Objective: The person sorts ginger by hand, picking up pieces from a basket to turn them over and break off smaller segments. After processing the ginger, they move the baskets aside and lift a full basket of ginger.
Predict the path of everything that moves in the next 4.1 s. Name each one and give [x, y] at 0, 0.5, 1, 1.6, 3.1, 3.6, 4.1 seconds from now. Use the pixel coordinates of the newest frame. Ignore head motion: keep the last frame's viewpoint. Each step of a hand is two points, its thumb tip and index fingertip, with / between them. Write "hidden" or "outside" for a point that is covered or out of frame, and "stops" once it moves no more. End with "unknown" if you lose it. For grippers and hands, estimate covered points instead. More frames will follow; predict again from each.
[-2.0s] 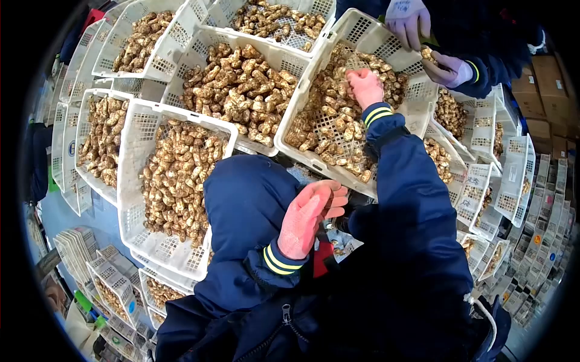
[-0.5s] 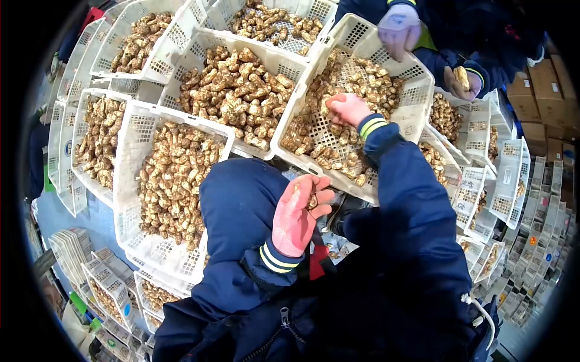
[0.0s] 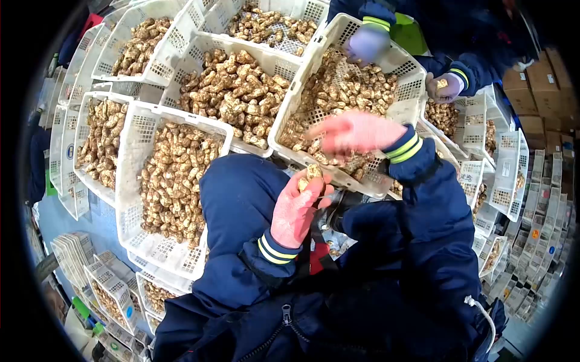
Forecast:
handful of ginger pieces: [310, 176] [316, 180] [309, 183] [308, 186] [310, 194] [316, 195] [320, 195]
left hand: [313, 179]/[319, 166] [319, 187]/[327, 171] [288, 172]/[307, 163] [283, 172]/[305, 165] [289, 178]/[310, 171] [294, 178]/[316, 172] [305, 183]/[320, 172]
right hand: [325, 142]/[312, 136] [313, 109]/[312, 102] [350, 110]/[331, 92] [315, 102]/[314, 99] [324, 106]/[329, 101] [346, 82]/[343, 74] [291, 89]/[283, 86]

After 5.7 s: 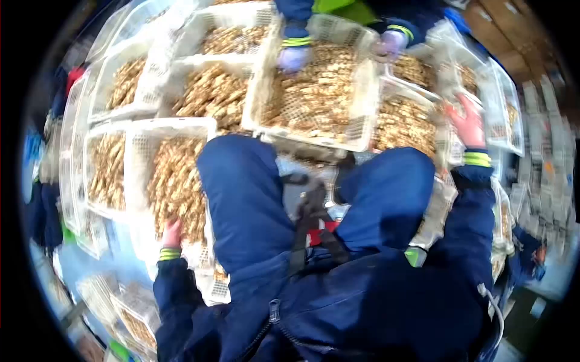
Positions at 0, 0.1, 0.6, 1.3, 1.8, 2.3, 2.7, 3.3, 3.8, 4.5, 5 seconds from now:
left hand: [179, 220]/[178, 213] [179, 222]/[179, 220] [202, 238]/[194, 234] [176, 224]/[173, 222] [239, 175]/[242, 161] [275, 164]/[290, 157] [290, 158]/[305, 155] [286, 140]/[298, 139] [286, 133]/[299, 134] [295, 139]/[309, 140] [289, 131]/[303, 133]
right hand: [448, 103]/[456, 88] [447, 102]/[449, 91] [381, 83]/[375, 71] [388, 88]/[381, 74] [269, 189]/[250, 151] [479, 129]/[473, 114] [439, 190]/[441, 184] [336, 76]/[334, 74] [324, 76]/[330, 76] [386, 93]/[389, 95] [318, 89]/[318, 83]

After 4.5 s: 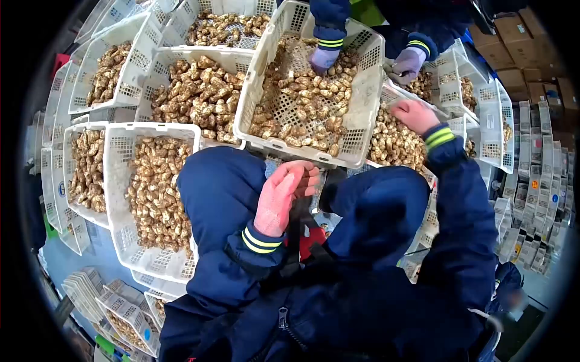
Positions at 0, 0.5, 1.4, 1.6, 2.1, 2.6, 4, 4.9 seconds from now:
handful of ginger pieces: hidden hidden [283, 180] [293, 171] [283, 166] [297, 180] [294, 182] hidden
left hand: [296, 167]/[309, 164] [289, 156]/[304, 156] [277, 157]/[283, 146] [286, 160]/[296, 151] [286, 156]/[292, 149] [293, 162]/[301, 162] [285, 160]/[299, 157] [128, 221]/[128, 206]
right hand: [393, 112]/[395, 112] [315, 92]/[316, 85] [292, 73]/[291, 68] [293, 70]/[293, 65] [300, 145]/[296, 141] [321, 100]/[316, 102] [300, 156]/[290, 137] [302, 74]/[304, 76]

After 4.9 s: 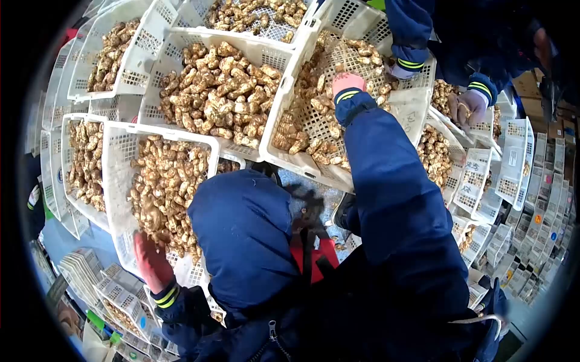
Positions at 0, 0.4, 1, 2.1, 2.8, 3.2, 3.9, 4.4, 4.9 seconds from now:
handful of ginger pieces: hidden hidden [334, 211] [321, 215] [319, 217] [324, 218] [333, 233] stops
stubby ginger piece: hidden hidden hidden hidden hidden [331, 60] [393, 106] [396, 147] [380, 159]
left hand: [133, 244]/[132, 225] [308, 239]/[325, 213] [336, 218]/[342, 211] [327, 217]/[325, 195] [304, 200]/[321, 195] [318, 206]/[331, 205] [326, 219]/[339, 213] [324, 217]/[339, 214] [321, 216]/[337, 210]
right hand: [340, 81]/[341, 84] [347, 92]/[356, 86] [361, 99]/[357, 97] [349, 95]/[351, 92] [338, 133]/[330, 121] [331, 57]/[331, 52] [416, 95]/[392, 68] [406, 130]/[382, 124] [395, 140]/[371, 133]

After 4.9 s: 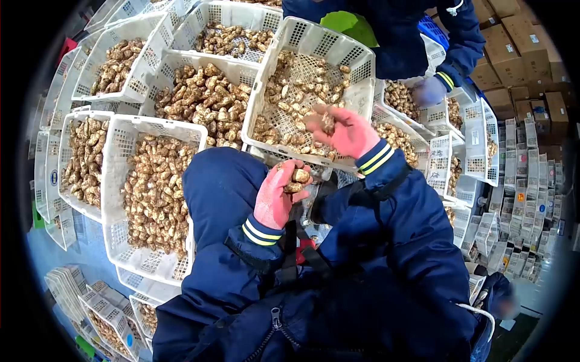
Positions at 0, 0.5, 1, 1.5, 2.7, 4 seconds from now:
handful of ginger pieces: hidden hidden hidden hidden [271, 117] [272, 173]
left hand: [285, 161]/[299, 161] [140, 202]/[136, 188] [268, 194]/[286, 180] [284, 175]/[298, 175] [284, 169]/[293, 165] [275, 168]/[278, 158]
right hand: [335, 105]/[318, 104] [448, 138]/[442, 131] [399, 115]/[392, 113] [315, 110]/[313, 112] [277, 117]/[277, 114] [288, 132]/[277, 125]

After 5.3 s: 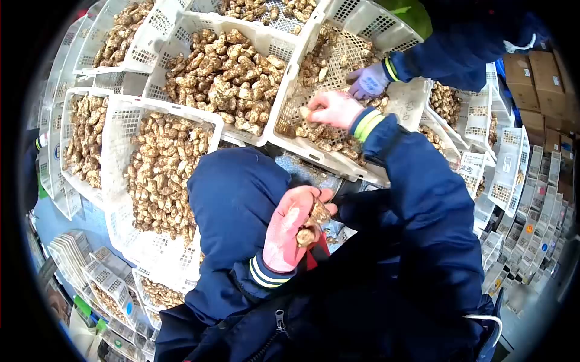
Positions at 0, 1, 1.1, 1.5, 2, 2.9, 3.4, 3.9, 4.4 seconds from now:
handful of ginger pieces: [312, 224] [318, 225] [319, 227] [322, 234] [346, 226] [474, 187] hidden hidden hidden
knobby ginger piece: hidden [324, 110] [339, 116] [354, 210] hidden hidden hidden hidden hidden
pale ginger piece: hidden hidden hidden hidden hidden hidden hidden [360, 115] [363, 170]
left hand: [303, 197]/[315, 190] [307, 200]/[321, 197] [307, 200]/[322, 197] [321, 223]/[331, 210] [338, 218]/[349, 202] [356, 215]/[371, 208] [347, 210]/[361, 207] [347, 214]/[359, 206] [339, 211]/[355, 203]
right hand: [310, 120]/[312, 113] [331, 115]/[332, 115] [344, 117]/[341, 121] [356, 224]/[348, 206] [344, 249]/[347, 204] [464, 189]/[473, 178] [362, 111]/[362, 102] [374, 113]/[365, 104] [383, 166]/[370, 149]

